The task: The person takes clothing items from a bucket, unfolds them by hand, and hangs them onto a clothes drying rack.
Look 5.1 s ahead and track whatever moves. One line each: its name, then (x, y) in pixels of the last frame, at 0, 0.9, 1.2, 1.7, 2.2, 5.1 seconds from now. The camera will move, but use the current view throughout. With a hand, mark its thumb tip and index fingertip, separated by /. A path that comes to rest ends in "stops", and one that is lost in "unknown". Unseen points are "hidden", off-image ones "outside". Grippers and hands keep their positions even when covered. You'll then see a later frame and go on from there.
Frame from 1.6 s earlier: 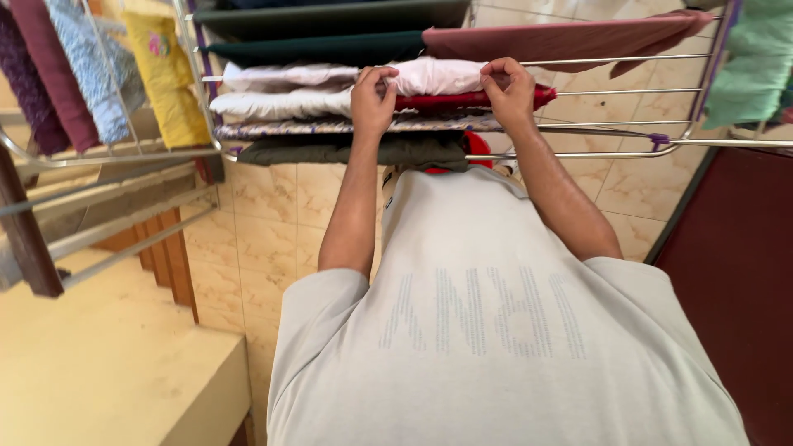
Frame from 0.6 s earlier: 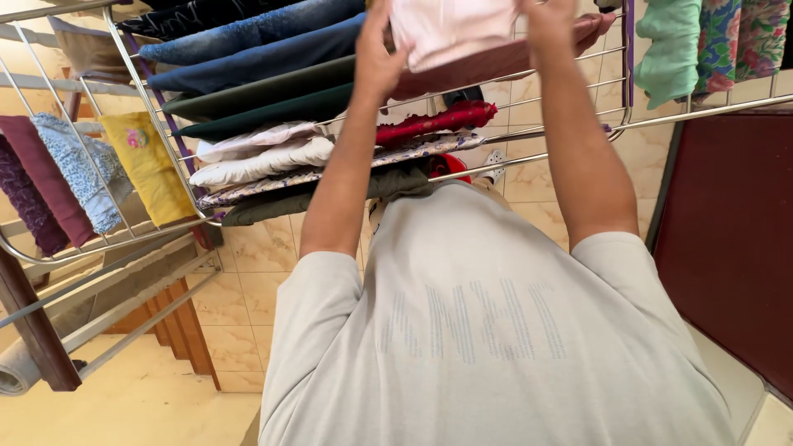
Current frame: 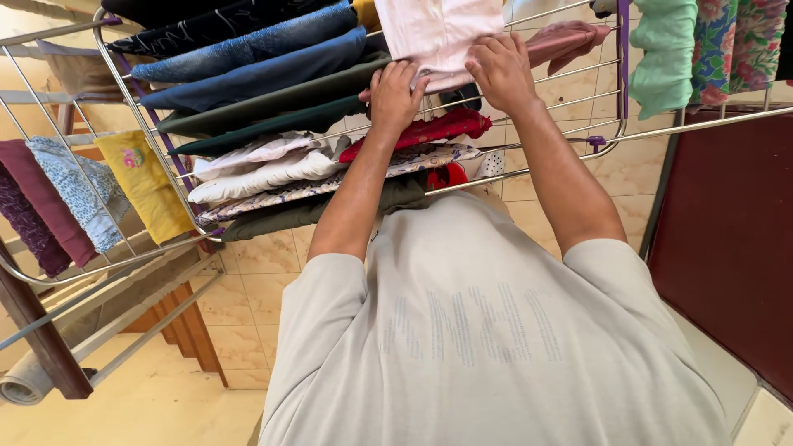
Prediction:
light pink garment: (441, 40) (439, 58) (441, 62) (455, 38) stops
pinkish white garment: (252, 155) (252, 155) (252, 155) (252, 155) (256, 155) outside
left hand: (427, 78)/(416, 63) (436, 75)/(414, 66) (435, 76)/(413, 60) (307, 125)/(301, 118) (195, 163)/(187, 165) outside
right hand: (468, 64)/(473, 53) (451, 55)/(472, 44) (455, 52)/(475, 38) (396, 96)/(400, 94) (286, 138)/(307, 134) unknown

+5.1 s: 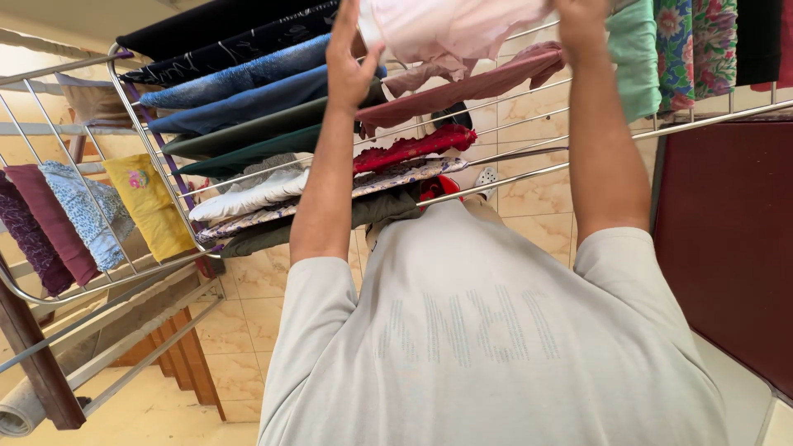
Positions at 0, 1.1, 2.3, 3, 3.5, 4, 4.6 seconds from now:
pinkish white garment: (452, 25) (410, 51) (408, 56) (441, 38) (458, 38) (434, 50) hidden
left hand: (382, 44)/outside (378, 56)/(376, 40) (381, 71)/(384, 52) (383, 62)/(385, 43) (385, 55)/(389, 36) (371, 82)/(365, 85) (371, 116)/(367, 121)

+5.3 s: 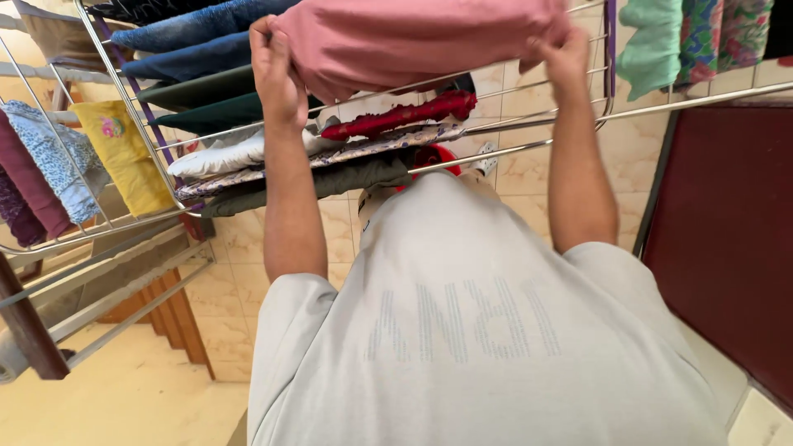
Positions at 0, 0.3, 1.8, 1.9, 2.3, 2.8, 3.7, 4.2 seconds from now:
dusty rose garment: (419, 40) (369, 56) (227, 149) (225, 144) (264, 125) (302, 113) (292, 85) (316, 91)
left hand: (277, 33)/(278, 23) (273, 79)/(202, 20) (99, 151)/(20, 122) (110, 150)/(25, 123) (184, 159)/(133, 125) (222, 154)/(200, 137) (242, 127)/(240, 112) (254, 125)/(252, 139)

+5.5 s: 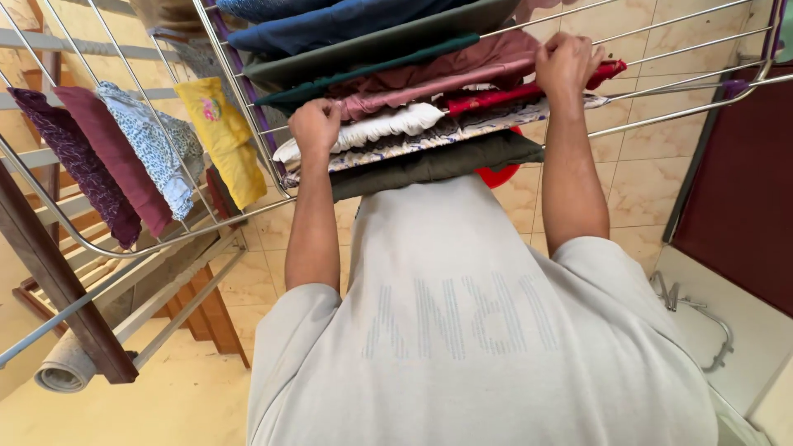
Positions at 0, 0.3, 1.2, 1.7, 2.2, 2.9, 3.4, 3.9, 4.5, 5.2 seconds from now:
dusty rose garment: (440, 77) (493, 57) (436, 77) (416, 96) (412, 66) stops
small maroon garment: hidden hidden hidden hidden hidden (482, 155) (482, 155) (478, 152) (539, 178) (674, 276)
left hand: (341, 101)/(333, 106) (363, 101)/(361, 98) (290, 119)/(284, 129) (276, 124)/(272, 130) (394, 162)/(389, 170) (534, 238)/(528, 239) (506, 182)/(503, 181) (508, 166)/(506, 165) (531, 196)/(531, 168) (619, 282)/(630, 281)
right hand: (541, 49)/(550, 54) (641, 16)/(651, 10) (572, 20)/outside (560, 66)/(551, 65) (666, 148)/(675, 142) (537, 226)/(536, 219) (488, 173)/(499, 160) (479, 167)/(487, 166) (547, 181)/(542, 177) (727, 279)/(724, 275)

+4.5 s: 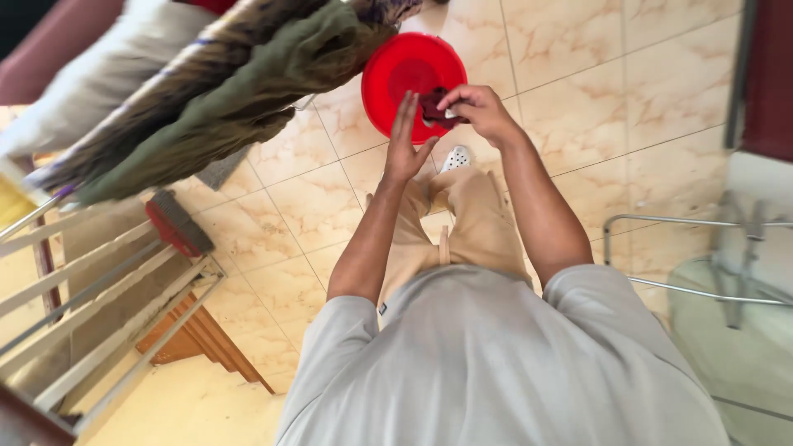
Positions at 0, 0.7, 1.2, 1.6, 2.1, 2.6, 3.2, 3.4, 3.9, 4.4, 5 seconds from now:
small maroon garment: (440, 108) (550, 209) (518, 297) (491, 171) (339, 37) outside outside outside (234, 5) outside outside
left hand: (436, 136)/(417, 96) (456, 242)/(462, 238) (396, 214)/(404, 203) (462, 214)/(449, 146) (337, 38)/(348, 5) (302, 1)/outside (287, 66)/(290, 30) (254, 32)/(278, 5) (128, 30)/outside (142, 19)/outside outside
right hand: (452, 108)/(442, 104) (656, 191)/(639, 186) (746, 368)/(669, 318) (548, 128)/(537, 97) (368, 63)/outside (323, 27)/outside outside outside outside outside outside

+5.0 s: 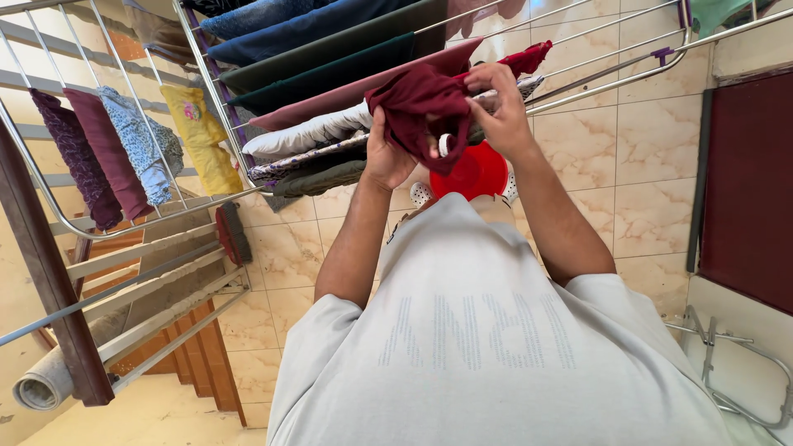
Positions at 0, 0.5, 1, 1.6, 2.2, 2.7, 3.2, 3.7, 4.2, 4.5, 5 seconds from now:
small maroon garment: (421, 105) (419, 102) (442, 113) (470, 105) (510, 108) (556, 86) (584, 73) (593, 38) (550, 15) (490, 53) (485, 55)
left hand: (375, 105)/(427, 101) (352, 106)/(349, 90) (454, 134)/(422, 101) (394, 79)/(397, 50) (477, 95)/(483, 76) (498, 101)/(474, 49) (521, 80)/(516, 60) (539, 23)/(533, 26) outside (386, 2)/(381, 16) (403, 34)/(400, 41)
right hand: (469, 99)/(466, 78) (494, 80)/(493, 57) (446, 101)/(442, 79) (506, 83)/(508, 56) (543, 115)/(532, 72) (599, 92)/(617, 39) (643, 60)/(652, 29) outside (543, 67)/(546, 51) (586, 53)/(590, 47) (605, 29)/(594, 30)

